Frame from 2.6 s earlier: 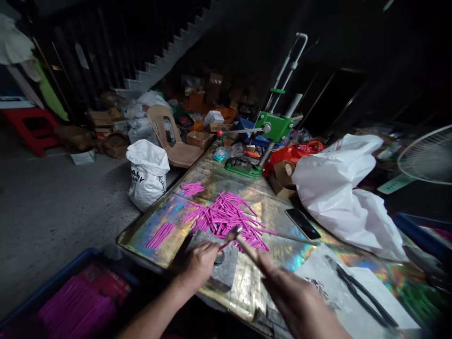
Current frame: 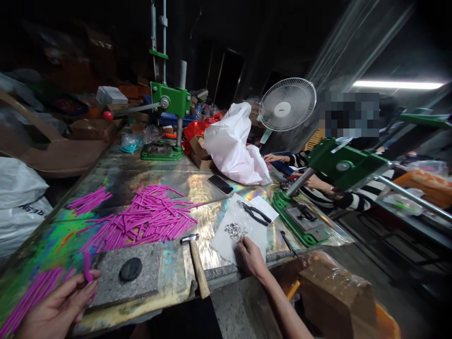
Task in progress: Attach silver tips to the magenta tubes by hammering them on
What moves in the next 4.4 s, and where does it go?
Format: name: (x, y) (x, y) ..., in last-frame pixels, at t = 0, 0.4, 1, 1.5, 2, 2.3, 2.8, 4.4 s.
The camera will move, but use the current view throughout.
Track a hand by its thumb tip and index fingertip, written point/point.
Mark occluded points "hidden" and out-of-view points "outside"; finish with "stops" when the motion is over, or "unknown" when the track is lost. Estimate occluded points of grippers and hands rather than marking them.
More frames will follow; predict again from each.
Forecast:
wooden-handled hammer: (198, 265) (198, 265) (198, 265) (198, 265) (198, 265) (198, 265) (198, 265) (191, 255)
magenta tube: hidden (115, 276) (152, 278) (149, 284) (150, 284) (149, 284) (123, 282) (122, 273)
small silver tip: hidden (236, 244) (178, 297) (166, 307) (168, 302) (167, 301) (145, 290) (130, 263)
right hand: (239, 243)/(241, 249) (235, 243)/(239, 250) (179, 291)/(186, 302) (167, 301)/(178, 312) (167, 297)/(177, 309) (168, 293)/(175, 284) (170, 284)/(173, 279) (190, 268)/(190, 261)

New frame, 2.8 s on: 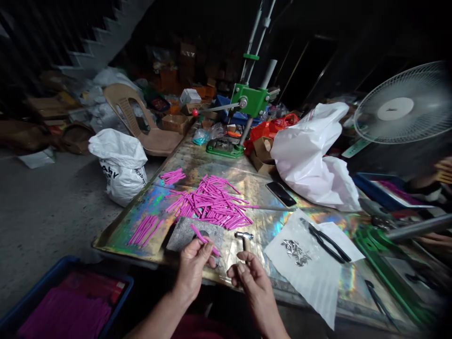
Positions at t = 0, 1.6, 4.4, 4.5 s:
wooden-handled hammer: (247, 250) (256, 247) (261, 263) (257, 258)
small silver tip: (219, 255) (205, 229) hidden hidden
left hand: (212, 242)/(212, 244) (199, 235)/(204, 243) (176, 207)/(173, 206) (177, 216)/(172, 211)
right hand: (241, 262)/(238, 259) (256, 258)/(252, 252) (264, 271)/(257, 269) (277, 272)/(269, 272)

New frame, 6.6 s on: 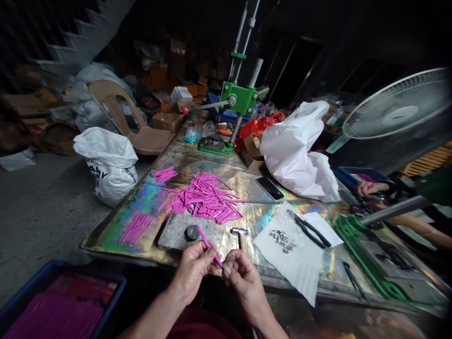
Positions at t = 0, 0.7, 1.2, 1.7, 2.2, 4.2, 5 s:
magenta tube: (209, 247) (207, 244) (179, 225) (179, 224) (187, 225) (190, 227) hidden
small silver tip: (223, 267) (221, 261) (191, 235) (188, 231) (189, 218) (194, 220) hidden
left hand: (219, 249)/(216, 251) (217, 245)/(215, 249) (187, 227)/(186, 229) (185, 226)/(186, 228) (188, 228)/(192, 232) (188, 230)/(191, 237) (134, 232)/(136, 233)
right hand: (226, 265)/(229, 267) (224, 256)/(228, 252) (236, 254)/(234, 259) (264, 255)/(262, 258) (247, 262)/(249, 261) unknown

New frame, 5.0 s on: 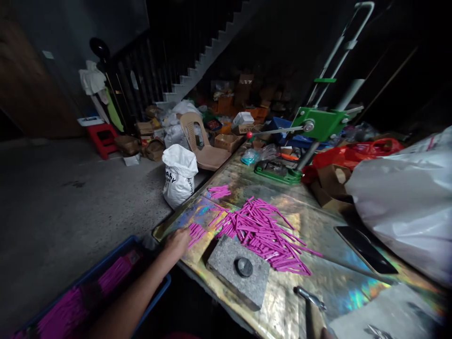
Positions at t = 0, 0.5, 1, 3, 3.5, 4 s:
magenta tube: hidden (219, 219) (244, 271) hidden hidden outside
left hand: (189, 235)/(190, 237) (219, 219)/(217, 216) (233, 271)/(232, 281) unknown

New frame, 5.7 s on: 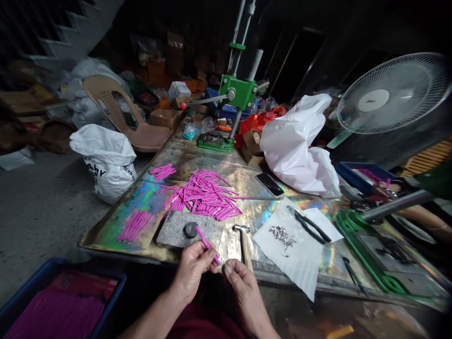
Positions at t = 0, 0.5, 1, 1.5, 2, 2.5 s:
magenta tube: (207, 245) (209, 248) (209, 249) (201, 245) (178, 221) (181, 222)
small silver tip: (222, 266) (222, 266) (222, 265) (214, 261) (187, 228) (185, 227)
left hand: (218, 249)/(215, 251) (220, 251)/(217, 255) (220, 253)/(218, 257) (209, 246)/(208, 252) (185, 224)/(184, 226) (184, 225)/(187, 229)
right hand: (225, 265)/(229, 278) (224, 263)/(224, 275) (224, 262)/(225, 275) (218, 259)/(221, 270) (241, 259)/(242, 271) (247, 261)/(249, 260)

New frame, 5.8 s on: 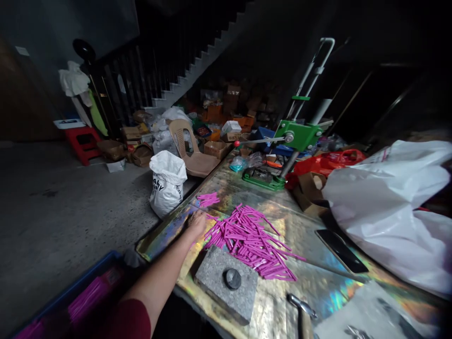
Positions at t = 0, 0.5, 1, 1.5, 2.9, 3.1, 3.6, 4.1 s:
magenta tube: (210, 218) (223, 258) (256, 325) (259, 307) outside outside (256, 314) (257, 320)
left hand: (212, 214)/(211, 209) (214, 257)/(218, 262) (251, 322)/(252, 315) (275, 323)/(266, 317) outside outside (269, 322)/(263, 323) (268, 327)/(267, 331)

